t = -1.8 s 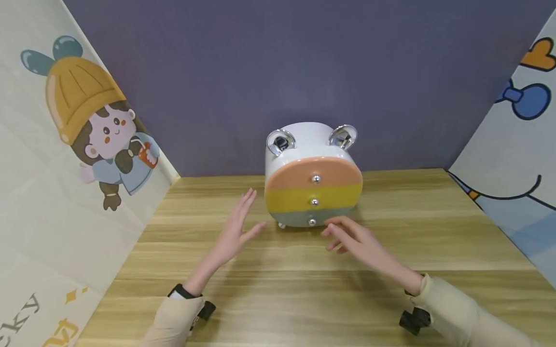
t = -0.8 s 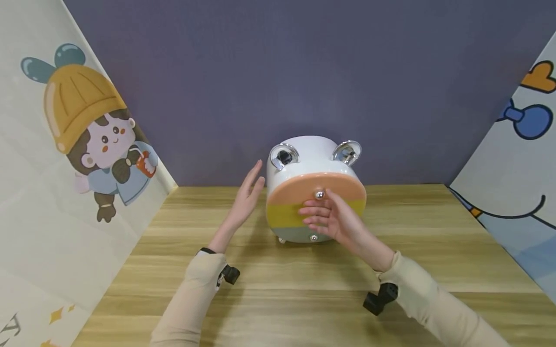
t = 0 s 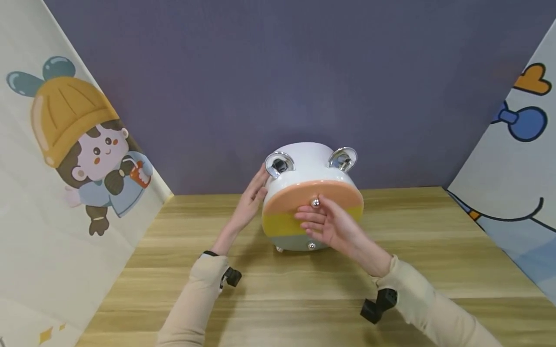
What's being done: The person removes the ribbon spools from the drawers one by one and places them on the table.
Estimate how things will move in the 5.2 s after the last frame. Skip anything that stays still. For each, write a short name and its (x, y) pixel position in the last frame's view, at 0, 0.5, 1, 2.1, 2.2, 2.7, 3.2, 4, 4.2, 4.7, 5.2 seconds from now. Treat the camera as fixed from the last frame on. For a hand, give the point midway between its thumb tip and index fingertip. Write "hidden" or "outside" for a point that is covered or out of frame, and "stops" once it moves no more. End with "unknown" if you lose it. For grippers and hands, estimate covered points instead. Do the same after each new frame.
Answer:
orange drawer with silver knob: (314, 197) (312, 196) (312, 196) (314, 204) (315, 205) (316, 209) (319, 214) (321, 224) (322, 227) (324, 234) (323, 236)
pink ribbon spool: hidden hidden hidden (304, 187) (304, 188) (305, 192) (307, 199) (310, 207) (310, 210) (312, 216) (312, 217)
right hand: (313, 203) (312, 202) (311, 202) (315, 213) (316, 214) (318, 221) (321, 227) (325, 241) (325, 246) (327, 254) (329, 267)

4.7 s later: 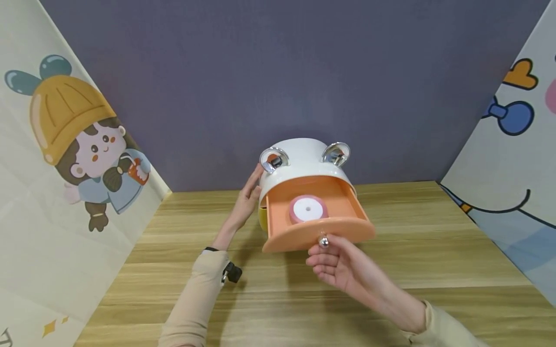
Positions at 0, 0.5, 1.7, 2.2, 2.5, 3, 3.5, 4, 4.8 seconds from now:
pink ribbon spool: (308, 210) (307, 211) (307, 211) (306, 211) (307, 212) (308, 208) (311, 199) (331, 189) (386, 188)
right hand: (322, 246) (324, 258) (314, 205) (308, 212) (307, 214) (308, 210) (314, 201) (336, 192) (393, 194)

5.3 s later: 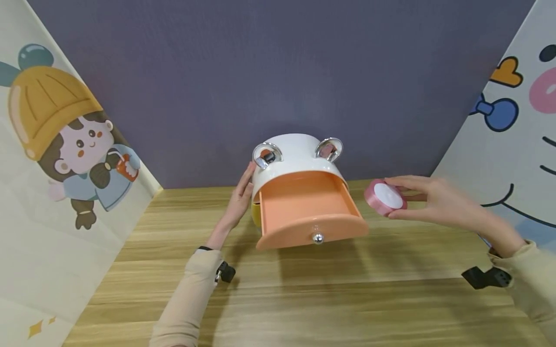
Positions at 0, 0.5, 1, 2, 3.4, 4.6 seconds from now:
pink ribbon spool: (386, 198) (382, 216) (374, 231) (359, 250) (355, 252) (355, 252)
right hand: (393, 203) (389, 220) (374, 235) (362, 253) (355, 264) (317, 251)

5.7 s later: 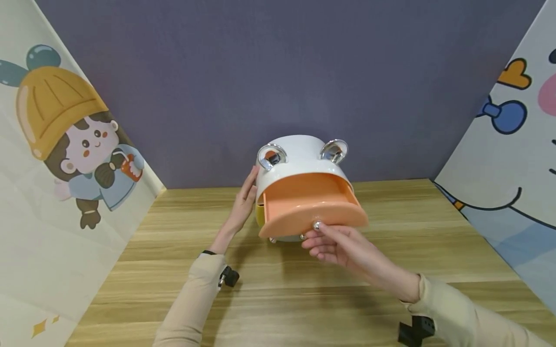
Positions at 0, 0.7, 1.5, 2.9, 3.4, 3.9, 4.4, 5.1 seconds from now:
orange drawer with silver knob: (313, 215) (308, 199) (305, 190) stops
yellow drawer with silver knob: (261, 216) (261, 216) (261, 216) (261, 216) (261, 216) (306, 212) (306, 214) (308, 219)
right hand: (314, 234) (307, 212) (303, 201) (307, 210) (306, 221) (304, 219) (306, 221) (307, 227)

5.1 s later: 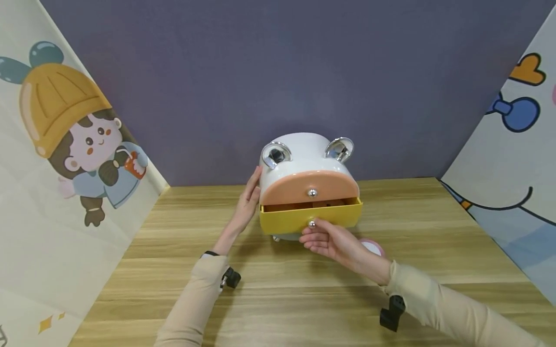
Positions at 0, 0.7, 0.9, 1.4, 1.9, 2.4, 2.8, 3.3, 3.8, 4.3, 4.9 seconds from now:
yellow drawer with silver knob: (312, 218) (313, 222) (314, 224) (314, 229) (317, 233) (318, 238) (319, 241) (319, 245) (321, 250) stops
pale peach ribbon spool: hidden (282, 210) (282, 211) (283, 215) (283, 218) (285, 224) (285, 227) (285, 230) (286, 235) stops
right hand: (311, 227) (313, 233) (313, 235) (316, 243) (317, 250) (320, 258) (321, 261) (322, 269) (324, 276) (323, 281) (322, 259)

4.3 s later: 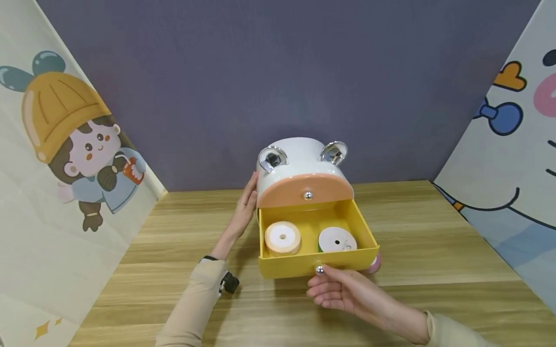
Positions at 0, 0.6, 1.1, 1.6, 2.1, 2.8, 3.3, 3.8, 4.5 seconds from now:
pale peach ribbon spool: (282, 238) (282, 238) (282, 238) (281, 238) (281, 238) (286, 230) (301, 224) (350, 216) (406, 230)
right hand: (320, 280) (317, 257) (288, 236) (282, 236) (280, 240) (287, 231) (303, 228) (352, 220) (410, 232)

